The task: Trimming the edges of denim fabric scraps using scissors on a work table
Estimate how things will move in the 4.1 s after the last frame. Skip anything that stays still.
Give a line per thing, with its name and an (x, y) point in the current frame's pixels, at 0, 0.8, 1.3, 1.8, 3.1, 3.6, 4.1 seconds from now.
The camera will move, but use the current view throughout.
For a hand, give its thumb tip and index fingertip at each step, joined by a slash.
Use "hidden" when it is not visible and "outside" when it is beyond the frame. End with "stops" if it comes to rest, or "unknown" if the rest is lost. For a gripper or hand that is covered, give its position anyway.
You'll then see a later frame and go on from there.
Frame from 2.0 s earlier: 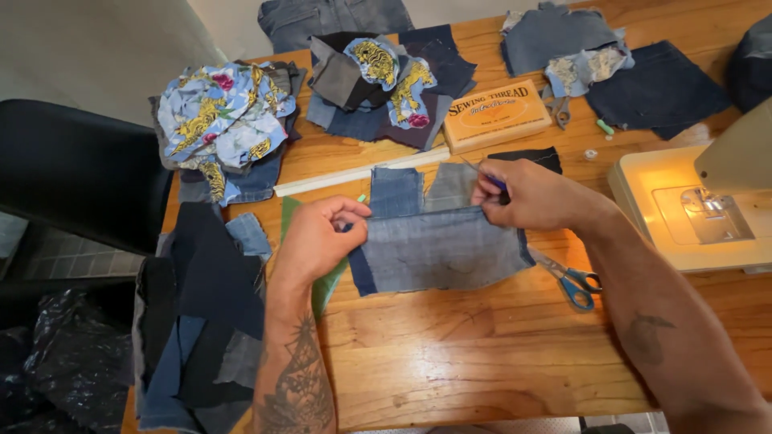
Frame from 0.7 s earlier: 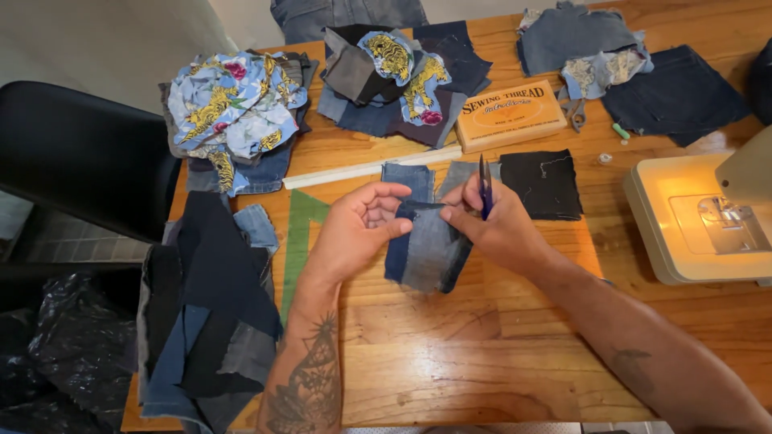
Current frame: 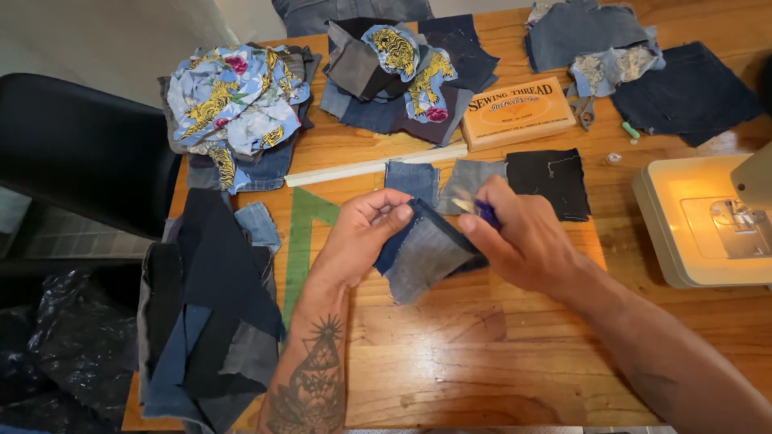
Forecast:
faded blue denim scrap with dark hems: (425, 251) (417, 250) (425, 249) (425, 249) (427, 248) (438, 241) (435, 241)
purple-handled thread snips: (478, 210) (457, 227) (461, 226) (456, 227) (484, 211) (474, 210) (468, 203)
left hand: (412, 209)/(414, 202) (419, 223)/(416, 224) (418, 223)/(415, 224) (418, 225)/(416, 227) (423, 220)/(421, 225) (434, 215)/(434, 215) (428, 212)/(428, 215)
right hand: (466, 221)/(486, 217) (456, 239)/(456, 216) (463, 234)/(462, 217) (457, 237)/(460, 222) (448, 243)/(449, 212) (451, 214)/(450, 221) (458, 208)/(459, 218)

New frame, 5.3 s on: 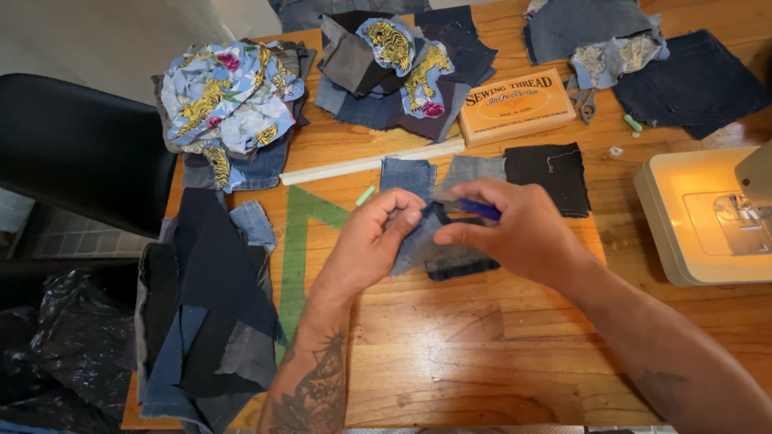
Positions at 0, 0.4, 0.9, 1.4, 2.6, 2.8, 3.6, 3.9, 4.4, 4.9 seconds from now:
purple-handled thread snips: (473, 207) (470, 204) (436, 213) (440, 213) (433, 216) (433, 216) (437, 225) (437, 226) (459, 201) (460, 214)
left hand: (419, 206)/(422, 214) (415, 210)/(420, 222) (398, 193)/(404, 201) (401, 192)/(406, 201) (397, 196)/(402, 204) (401, 199)/(404, 207) (393, 202)/(399, 206) (396, 203)/(402, 207) (399, 205)/(408, 209) (410, 203)/(425, 202)
right hand: (440, 234)/(451, 200) (447, 223)/(459, 222) (441, 228)/(449, 208) (443, 225)/(450, 208) (442, 231)/(446, 214) (441, 232)/(449, 218) (444, 232)/(457, 232) (442, 235)/(458, 232) (447, 215)/(466, 197) (449, 230)/(453, 230)

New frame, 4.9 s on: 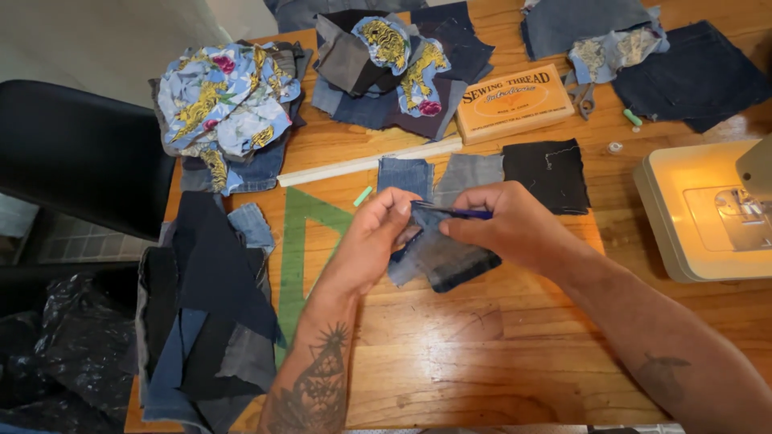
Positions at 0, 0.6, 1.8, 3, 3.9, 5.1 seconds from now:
purple-handled thread snips: (458, 212) (472, 202) (463, 228) (461, 235) (490, 200) (470, 194)
left hand: (408, 202)/(423, 201) (407, 207)/(409, 207) (416, 218)/(418, 226) (424, 217)/(423, 230) (425, 242)/(416, 177) (441, 222)/(430, 219)
right hand: (448, 228)/(452, 228) (455, 223)/(457, 201) (457, 233)/(461, 233) (454, 240)/(464, 242) (457, 201)/(457, 208) (443, 200)/(448, 205)

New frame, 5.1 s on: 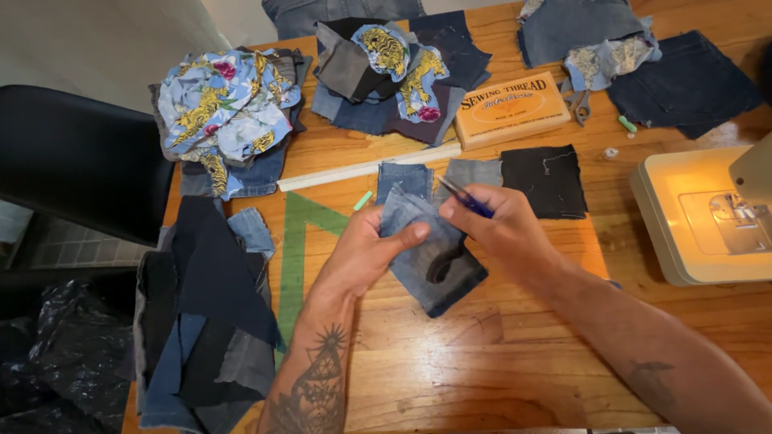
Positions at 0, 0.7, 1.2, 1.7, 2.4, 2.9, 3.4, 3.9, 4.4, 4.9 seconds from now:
faded blue denim scrap with dark hems: (432, 251) (413, 243) (412, 248) (411, 248) (409, 248) (409, 250) (411, 252) (413, 254) (427, 259) (429, 259)
purple-handled thread snips: (468, 200) (449, 214) (440, 217) (431, 224) (432, 224) (435, 220) (444, 219) (439, 220) (467, 217) (474, 201)
left hand: (439, 228)/(428, 225) (411, 220)/(395, 222) (419, 227)/(403, 229) (415, 230)/(402, 228) (414, 226)/(401, 223) (415, 224)/(401, 222) (415, 233)/(406, 223) (424, 228)/(415, 212) (443, 243)/(437, 243) (448, 238)/(445, 232)
right hand: (441, 206)/(446, 211) (453, 217)/(462, 257) (446, 217)/(459, 257) (441, 219)/(454, 262) (442, 221)/(460, 273) (442, 224)/(463, 270) (455, 213)/(460, 254) (447, 219)/(463, 263) (448, 221)/(449, 226) (441, 218)/(446, 222)

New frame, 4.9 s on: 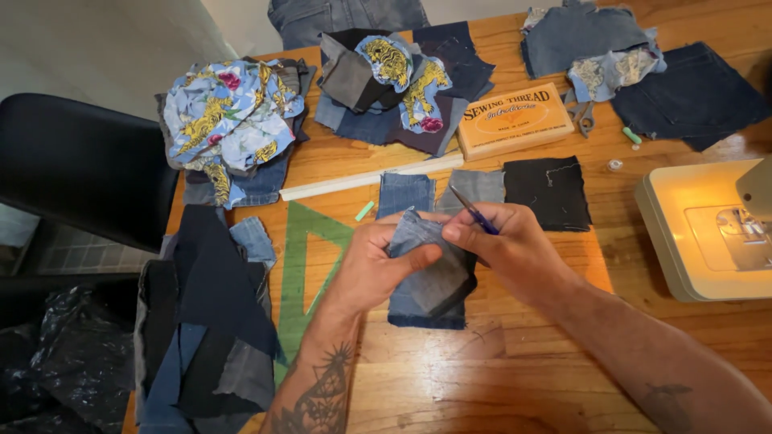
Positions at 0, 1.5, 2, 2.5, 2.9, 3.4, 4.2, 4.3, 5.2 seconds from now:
faded blue denim scrap with dark hems: (429, 272) (410, 260) stops
purple-handled thread snips: (475, 213) (436, 224) (432, 227) (433, 227) (431, 230) (425, 229) (426, 229) stops
left hand: (449, 252)/(446, 245) (417, 223)/(399, 239) (419, 229)/(400, 246) (421, 234)/(402, 249) (424, 248)/(404, 260) (418, 234)/(402, 249) (426, 243)/(409, 251) (421, 244)/(405, 251) (422, 236)/(413, 239)
right hand: (442, 231)/(447, 234) (453, 236)/(441, 212) (450, 236)/(436, 220) (450, 236)/(438, 218) (448, 239)/(434, 222) (446, 238)/(431, 221) stops

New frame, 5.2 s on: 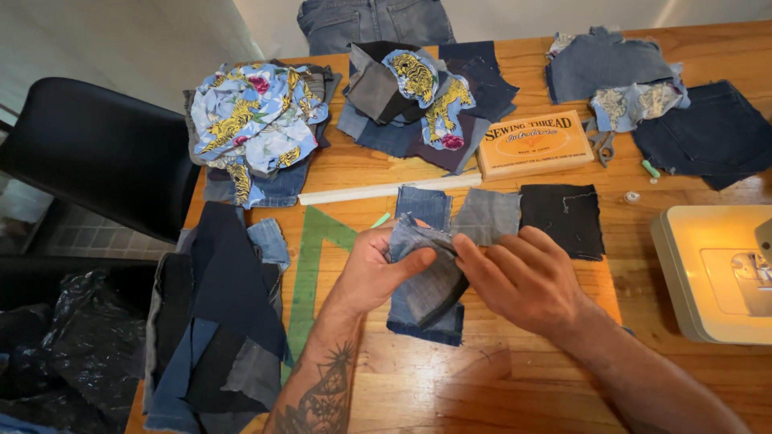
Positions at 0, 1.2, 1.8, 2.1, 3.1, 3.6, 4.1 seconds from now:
purple-handled thread snips: (449, 246) (477, 239) hidden hidden hidden (457, 246) (453, 251)
left hand: (440, 256)/(430, 257) (447, 255)/(442, 249) (429, 239)/(422, 239) (428, 240)/(421, 242) (440, 244)/(431, 246) (424, 226)/(421, 224) (403, 212)/(390, 192)
right hand: (465, 257)/(450, 239) (463, 246)/(464, 247) (474, 245)/(473, 266) (469, 238)/(470, 280) (462, 245)/(471, 282) (455, 246)/(474, 264) (453, 258)/(459, 235)

